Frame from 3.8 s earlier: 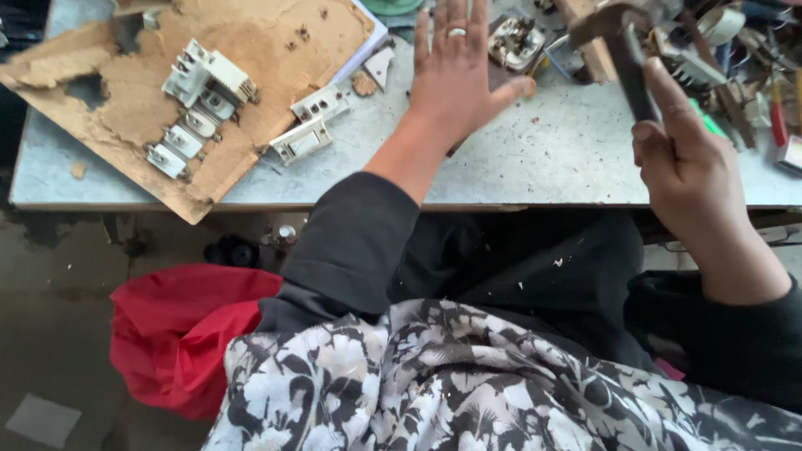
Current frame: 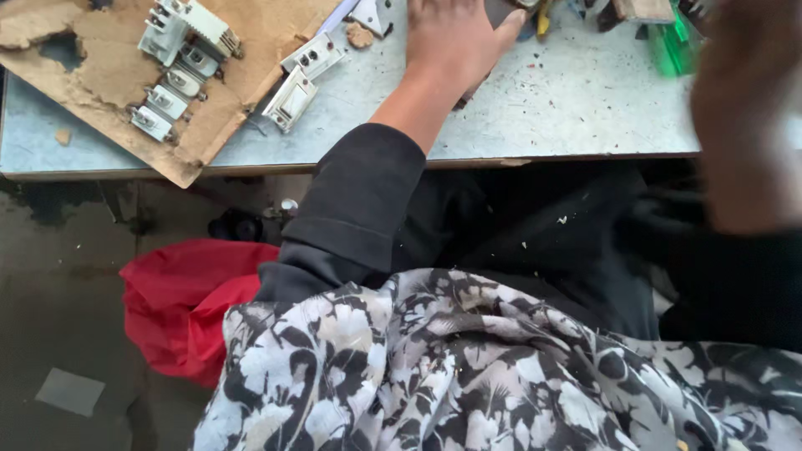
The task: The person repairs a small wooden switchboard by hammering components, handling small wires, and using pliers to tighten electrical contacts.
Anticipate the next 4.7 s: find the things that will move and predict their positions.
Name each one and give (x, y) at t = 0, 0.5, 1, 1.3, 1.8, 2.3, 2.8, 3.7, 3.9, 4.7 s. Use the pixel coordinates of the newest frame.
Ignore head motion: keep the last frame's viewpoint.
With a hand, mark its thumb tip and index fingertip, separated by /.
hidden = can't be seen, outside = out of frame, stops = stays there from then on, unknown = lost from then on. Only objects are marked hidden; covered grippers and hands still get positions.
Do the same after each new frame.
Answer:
black-handled hammer: hidden hidden (590, 4) outside outside outside outside outside outside (717, 5)
small brown wooden switchboard with socket: (499, 19) (498, 20) (489, 18) (496, 20) (498, 14) (497, 18) (491, 13) outside (489, 4) (522, 27)
left hand: (514, 29)/outside (516, 22)/outside (511, 18)/outside (509, 15)/outside (515, 41)/outside (523, 40)/outside (511, 35)/outside outside outside outside
right hand: (707, 13)/outside (627, 37)/(622, 20) (589, 41)/(580, 9) outside (689, 34)/outside (636, 29)/outside (701, 16)/outside outside outside outside

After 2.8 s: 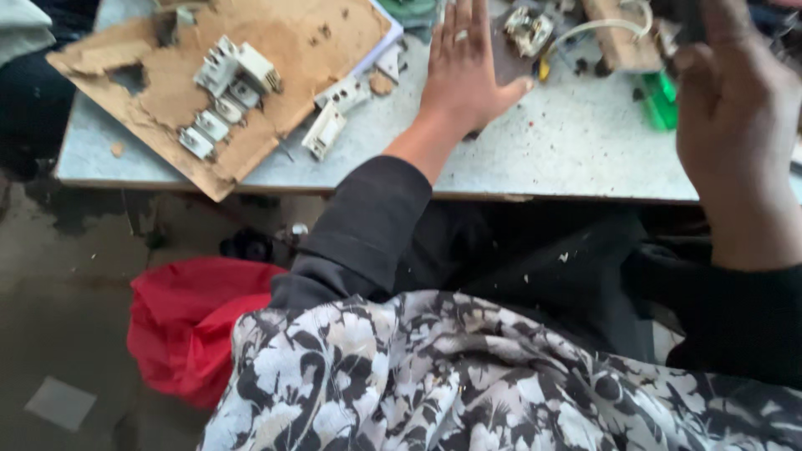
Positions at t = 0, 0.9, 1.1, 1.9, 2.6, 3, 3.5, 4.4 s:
black-handled hammer: (693, 28) (661, 10) (663, 13) (710, 67) stops
small brown wooden switchboard with socket: (508, 63) (501, 46) (506, 55) (535, 76) (534, 87) (528, 94) (525, 91) (530, 97)
left hand: (524, 81)/outside (511, 47)/outside (513, 10)/outside (549, 46)/(531, 36) (552, 49)/(534, 45) (544, 58)/(536, 44) (527, 21)/(521, 9) (543, 68)/(533, 57)
right hand: (693, 78)/(693, 43) (674, 56)/(687, 35) (673, 39)/(679, 27) (585, 30)/outside (585, 48)/(568, 21) (573, 58)/(558, 49) (578, 51)/(557, 40) (574, 53)/(557, 40)

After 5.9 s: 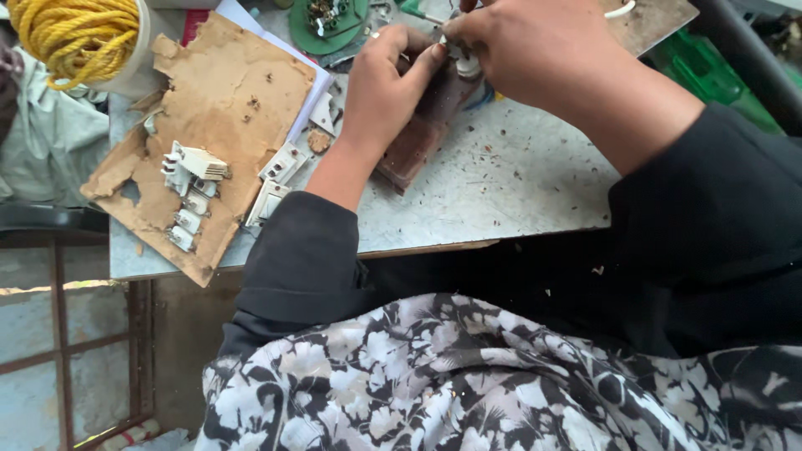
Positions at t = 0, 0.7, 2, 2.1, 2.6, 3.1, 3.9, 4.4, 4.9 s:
left hand: (437, 51)/(428, 53) (447, 60)/(428, 44) (418, 54)/(434, 37) (422, 61)/(434, 41) (447, 63)/(439, 25) (432, 28)/(413, 44) (432, 59)/(422, 23) (424, 58)/(444, 47) (429, 58)/(450, 45)
right hand: (484, 42)/(455, 23) (472, 42)/(454, 26) (480, 44)/(471, 36) (475, 39)/(463, 30) (475, 39)/(466, 29) (478, 39)/(459, 31) (481, 37)/(464, 29) (485, 42)/(469, 31) (485, 38)/(480, 37)

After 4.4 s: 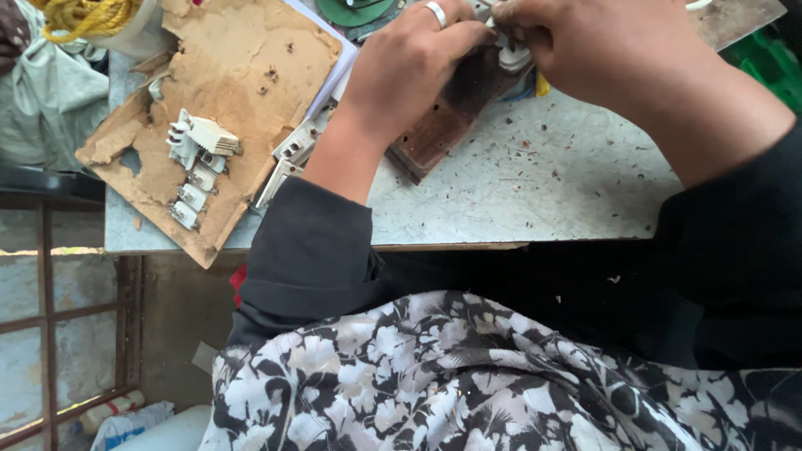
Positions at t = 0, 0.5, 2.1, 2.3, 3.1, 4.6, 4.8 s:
small brown wooden switchboard with socket: (466, 98) (468, 91) (427, 71) (407, 68) (465, 88) stops
left hand: (457, 41)/(480, 30) (461, 41)/(485, 28) (413, 5)/(433, 15) (406, 6)/(432, 28) (472, 29)/(444, 19) (465, 51)/(463, 29) (458, 46)/(452, 21)

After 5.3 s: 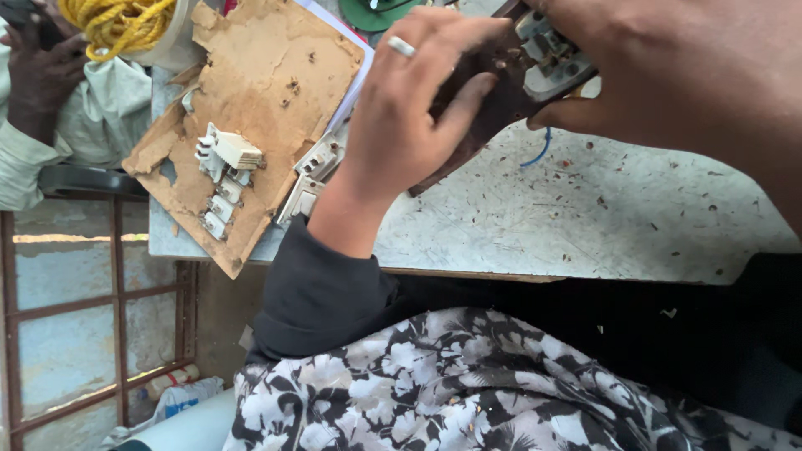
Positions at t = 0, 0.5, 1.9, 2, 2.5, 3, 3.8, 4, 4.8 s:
small brown wooden switchboard with socket: (501, 98) (498, 101) (503, 93) (503, 91) (496, 99) (503, 104) (489, 117) (493, 113) (483, 87)
left hand: (478, 74)/(481, 31) (486, 68)/(495, 41) (480, 57)/(512, 25) (483, 58)/(512, 26) (478, 66)/(495, 36) (510, 52)/(506, 10) (484, 46)/(481, 42) (484, 49)/(480, 42) (486, 46)/(476, 23)
right hand: (546, 108)/(557, 20) (544, 113)/(543, 22) (556, 109)/(562, 9) (556, 108)/(560, 7) (541, 121)/outside (546, 122)/(544, 1) (554, 135)/(537, 26) (555, 125)/(535, 16) (560, 93)/outside

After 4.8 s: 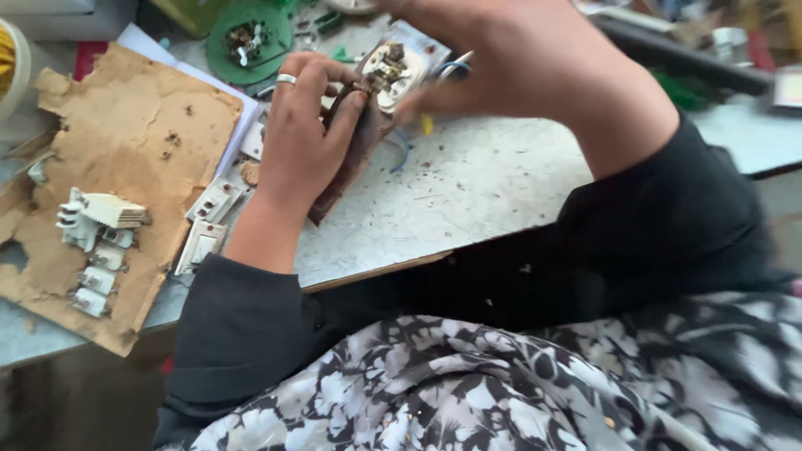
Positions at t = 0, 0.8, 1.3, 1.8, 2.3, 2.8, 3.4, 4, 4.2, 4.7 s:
small brown wooden switchboard with socket: (363, 125) (367, 109) (363, 118) (376, 112) (380, 113) (371, 106) (392, 96) (388, 106) stops
left hand: (360, 95)/(350, 79) (374, 100)/(340, 76) (377, 108)/(328, 79) (379, 111)/(349, 73) (371, 94)/(356, 75) (350, 74)/(354, 77) (368, 56)/(373, 48) (395, 96)/(364, 42) stops
right hand: (416, 117)/(382, 7) outside outside (682, 33)/(691, 28) (681, 53)/(677, 41) (675, 73)/(656, 59) (505, 117)/(475, 102) (464, 136)/(456, 87) (451, 213)/(461, 86) (465, 193)/(449, 90)

